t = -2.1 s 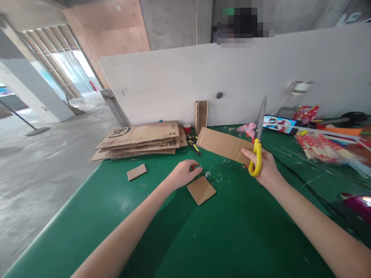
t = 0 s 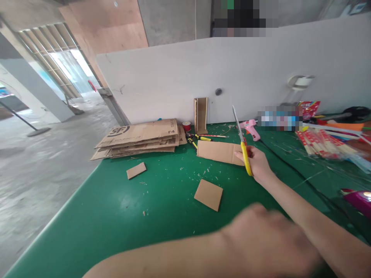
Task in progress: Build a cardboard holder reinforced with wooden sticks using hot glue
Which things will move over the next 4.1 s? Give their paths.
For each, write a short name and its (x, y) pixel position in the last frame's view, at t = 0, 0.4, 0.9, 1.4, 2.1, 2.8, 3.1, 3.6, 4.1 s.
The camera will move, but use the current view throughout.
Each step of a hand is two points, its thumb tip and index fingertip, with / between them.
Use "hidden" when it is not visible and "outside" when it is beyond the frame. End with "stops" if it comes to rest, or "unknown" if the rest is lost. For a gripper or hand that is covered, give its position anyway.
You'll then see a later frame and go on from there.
yellow-handled scissors: (243, 144) (239, 145) (237, 146) (237, 146) (234, 147) stops
right hand: (234, 153)/(239, 150) (231, 155)/(237, 153) (230, 156)/(236, 153) (230, 156)/(236, 153) stops

